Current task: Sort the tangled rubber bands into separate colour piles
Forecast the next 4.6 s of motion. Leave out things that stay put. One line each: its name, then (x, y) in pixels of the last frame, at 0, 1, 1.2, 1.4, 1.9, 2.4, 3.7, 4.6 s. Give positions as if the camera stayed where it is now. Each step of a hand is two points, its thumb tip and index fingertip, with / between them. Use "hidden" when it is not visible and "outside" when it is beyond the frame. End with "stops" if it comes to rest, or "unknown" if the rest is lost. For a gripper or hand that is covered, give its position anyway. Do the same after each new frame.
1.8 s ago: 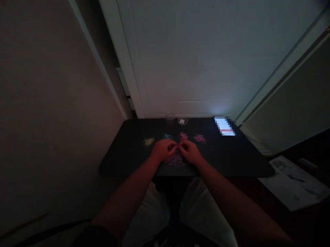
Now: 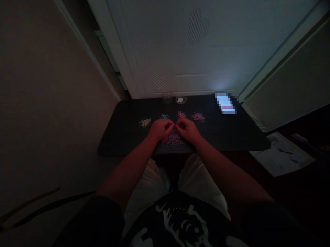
pink rubber band: (175, 125) (175, 125) (176, 125) (180, 120) (196, 119) (203, 117) (206, 118) hidden
left hand: (173, 125)/(173, 126) (172, 126)/(172, 126) (171, 125)/(171, 126) (170, 125)/(170, 126) (170, 125)/(169, 127) (169, 127)/(169, 129) (166, 126)/(166, 128) (163, 129)/(161, 132)
right hand: (177, 127)/(177, 127) (178, 126)/(178, 127) (178, 125)/(179, 126) (181, 122)/(182, 123) (198, 119)/(197, 121) (205, 117)/(205, 119) (206, 117)/(206, 118) (208, 115)/(206, 120)

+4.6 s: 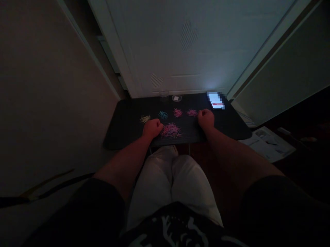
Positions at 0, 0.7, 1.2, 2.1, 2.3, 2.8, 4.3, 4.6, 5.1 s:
pink rubber band: hidden hidden hidden (173, 126) (172, 122) (170, 118) (169, 122) (169, 121) (169, 119)
left hand: (161, 124)/(159, 128) (162, 124)/(160, 128) (162, 124)/(161, 127) (161, 122)/(161, 127) (164, 124)/(163, 126) (167, 123)/(169, 120) (163, 122)/(165, 121) (164, 122)/(165, 121) (168, 120)/(169, 120)
right hand: (200, 112)/(199, 116) (198, 115)/(198, 120) (188, 123)/(190, 125) (174, 127)/(174, 127) (174, 125)/(174, 125) (171, 121)/(172, 121) (175, 122)/(173, 123) (173, 124)/(172, 123) (170, 121)/(169, 118)

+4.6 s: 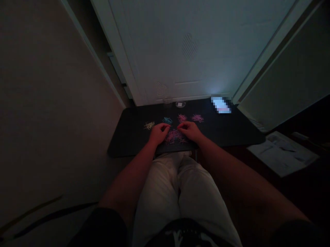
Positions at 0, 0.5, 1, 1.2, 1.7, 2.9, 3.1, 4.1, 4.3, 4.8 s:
left hand: (169, 128)/(170, 127) (173, 125)/(174, 125) (172, 125)/(173, 125) (172, 125)/(172, 125) (174, 128)/(174, 126) stops

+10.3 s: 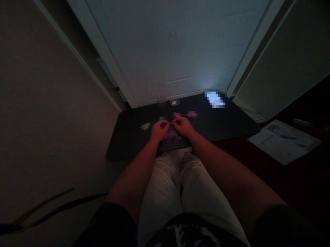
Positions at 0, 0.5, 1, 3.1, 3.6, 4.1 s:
left hand: (169, 125)/(169, 125) (169, 125)/(169, 125) (168, 125)/(169, 125) (158, 126)/(155, 126) (161, 135)/(157, 137) unknown

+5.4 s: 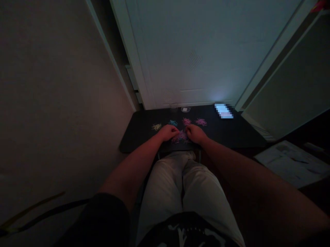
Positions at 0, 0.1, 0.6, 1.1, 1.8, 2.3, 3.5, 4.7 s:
right hand: (188, 131)/(185, 132) (188, 130)/(184, 130) (183, 128)/(182, 129) (182, 130)/(181, 131) (180, 132)/(180, 133) (181, 130)/(181, 132) stops

